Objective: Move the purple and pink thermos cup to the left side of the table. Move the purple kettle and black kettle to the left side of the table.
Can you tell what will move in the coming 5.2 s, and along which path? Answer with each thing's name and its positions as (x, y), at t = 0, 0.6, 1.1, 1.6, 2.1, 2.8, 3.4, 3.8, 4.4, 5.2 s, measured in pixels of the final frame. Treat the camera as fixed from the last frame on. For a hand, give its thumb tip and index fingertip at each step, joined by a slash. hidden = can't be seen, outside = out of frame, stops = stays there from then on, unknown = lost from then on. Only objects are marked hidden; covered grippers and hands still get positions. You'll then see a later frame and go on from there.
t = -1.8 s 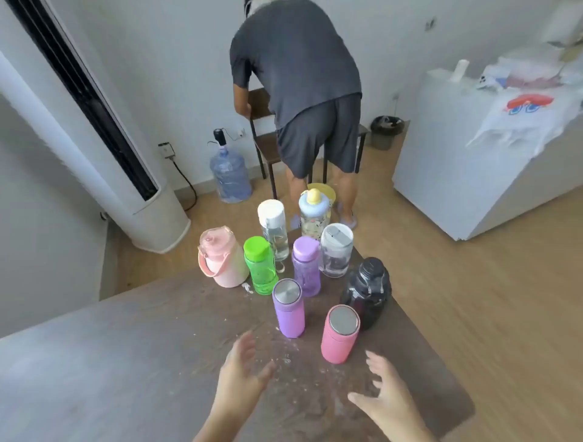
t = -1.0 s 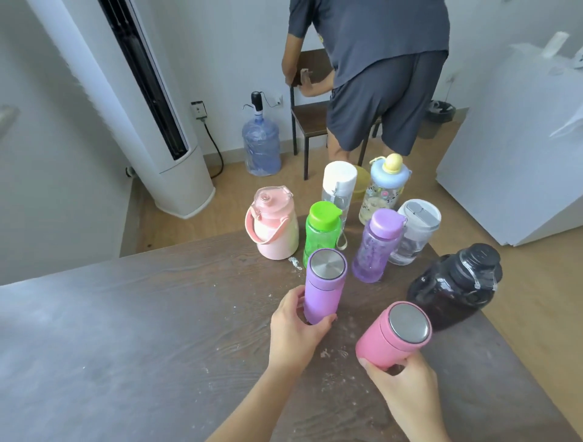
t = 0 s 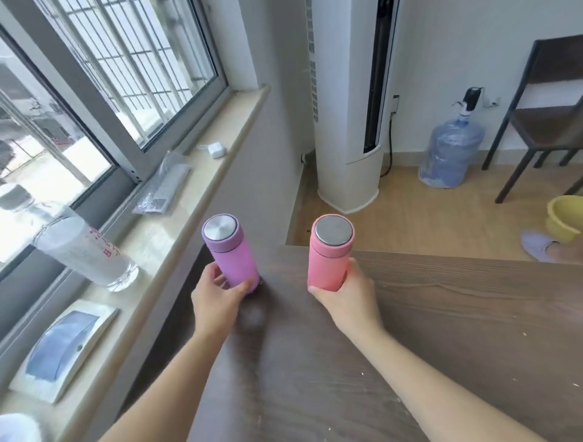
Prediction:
purple thermos: (231, 254) (212, 245) stops
pink thermos: (330, 253) (287, 241) stops
translucent purple bottle: outside outside outside outside outside outside outside (327, 397) (180, 324) (183, 317)
large black bottle: outside outside outside outside outside outside outside (496, 430) (292, 331) (286, 334)
left hand: (251, 283)/(235, 267) (233, 271)/(219, 258) (315, 321)/(311, 311) outside outside outside outside (348, 434)/(330, 408) (208, 346)/(189, 331) (284, 422)/(282, 436)
right hand: (313, 290)/(329, 272) (280, 278)/(297, 255) (366, 317)/(375, 298) outside outside outside outside outside/(510, 438) (266, 393)/(312, 336) (354, 403)/(361, 372)

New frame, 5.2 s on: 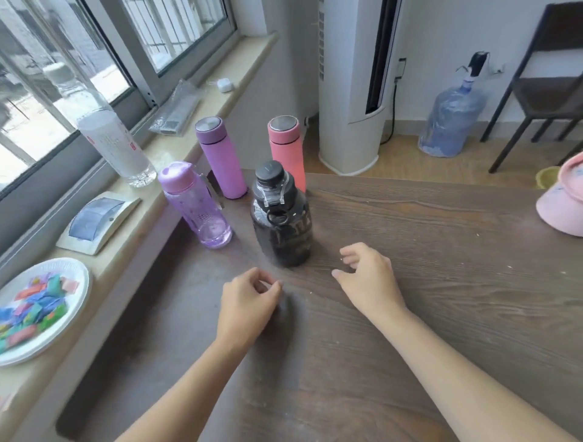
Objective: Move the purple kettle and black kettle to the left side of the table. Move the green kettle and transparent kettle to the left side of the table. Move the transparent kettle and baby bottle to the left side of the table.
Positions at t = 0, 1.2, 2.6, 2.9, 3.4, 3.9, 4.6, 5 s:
green bottle: hidden outside (347, 282) (223, 297) (160, 269) (167, 264) stops
wide clear bottle with white and grey lid: outside outside (444, 285) (310, 297) (253, 284) stops
left hand: (277, 284)/(275, 291) outside (366, 322)/(352, 298) (254, 332)/(239, 314) (198, 296)/(183, 283) (207, 323)/(188, 320) (523, 311)/(505, 277) outside
right hand: (333, 273)/(341, 253) outside (410, 331)/(436, 295) (293, 344)/(319, 304) (240, 326)/(270, 290) (260, 340)/(282, 281) (532, 311)/(539, 295) outside

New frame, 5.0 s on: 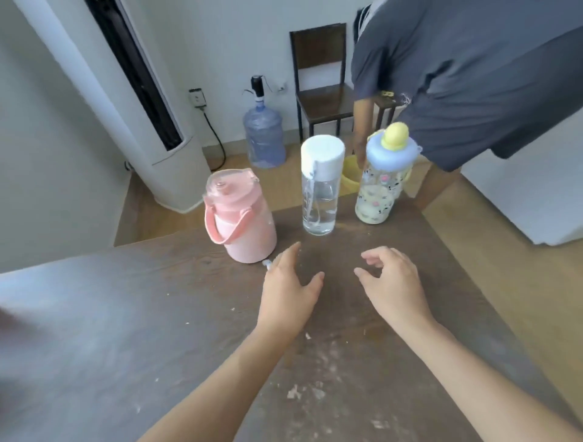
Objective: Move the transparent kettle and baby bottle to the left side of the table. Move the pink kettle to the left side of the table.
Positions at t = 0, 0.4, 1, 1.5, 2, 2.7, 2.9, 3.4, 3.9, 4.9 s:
tall clear bottle with white cap: (322, 185) (316, 183) (317, 232) (81, 431) outside outside outside hidden hidden hidden
patterned baby bottle with blue and yellow lid: (385, 175) (384, 174) (385, 212) (208, 396) outside outside outside outside outside hidden
left hand: (319, 272)/(298, 241) (335, 223)/(317, 208) (335, 278)/(314, 253) outside/(120, 421) outside outside outside outside outside (252, 254)/(232, 226)
right hand: (358, 273)/(363, 260) (367, 215)/(397, 202) (356, 253)/(383, 239) outside/(227, 415) outside outside outside outside outside/(83, 425) (260, 255)/(270, 217)

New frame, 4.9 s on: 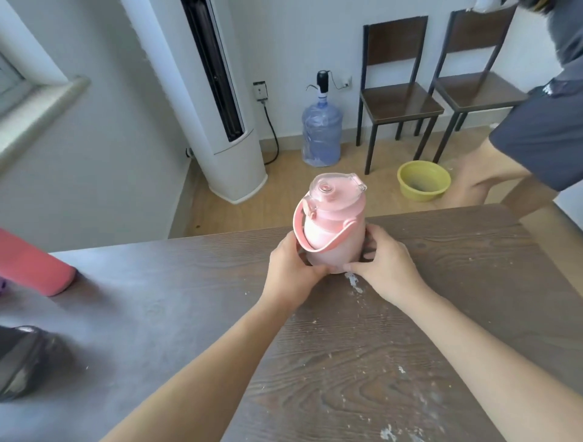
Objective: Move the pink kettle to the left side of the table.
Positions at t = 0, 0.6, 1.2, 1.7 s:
pale pink jug with handle: (332, 223) (196, 241) (124, 251) (124, 252)
left hand: (338, 266)/(317, 232) (195, 287)/(181, 253) (127, 299)/(114, 270) (124, 298)/(112, 269)
right hand: (344, 268)/(357, 227) (205, 285)/(218, 248) (130, 294)/(149, 254) (139, 291)/(155, 245)

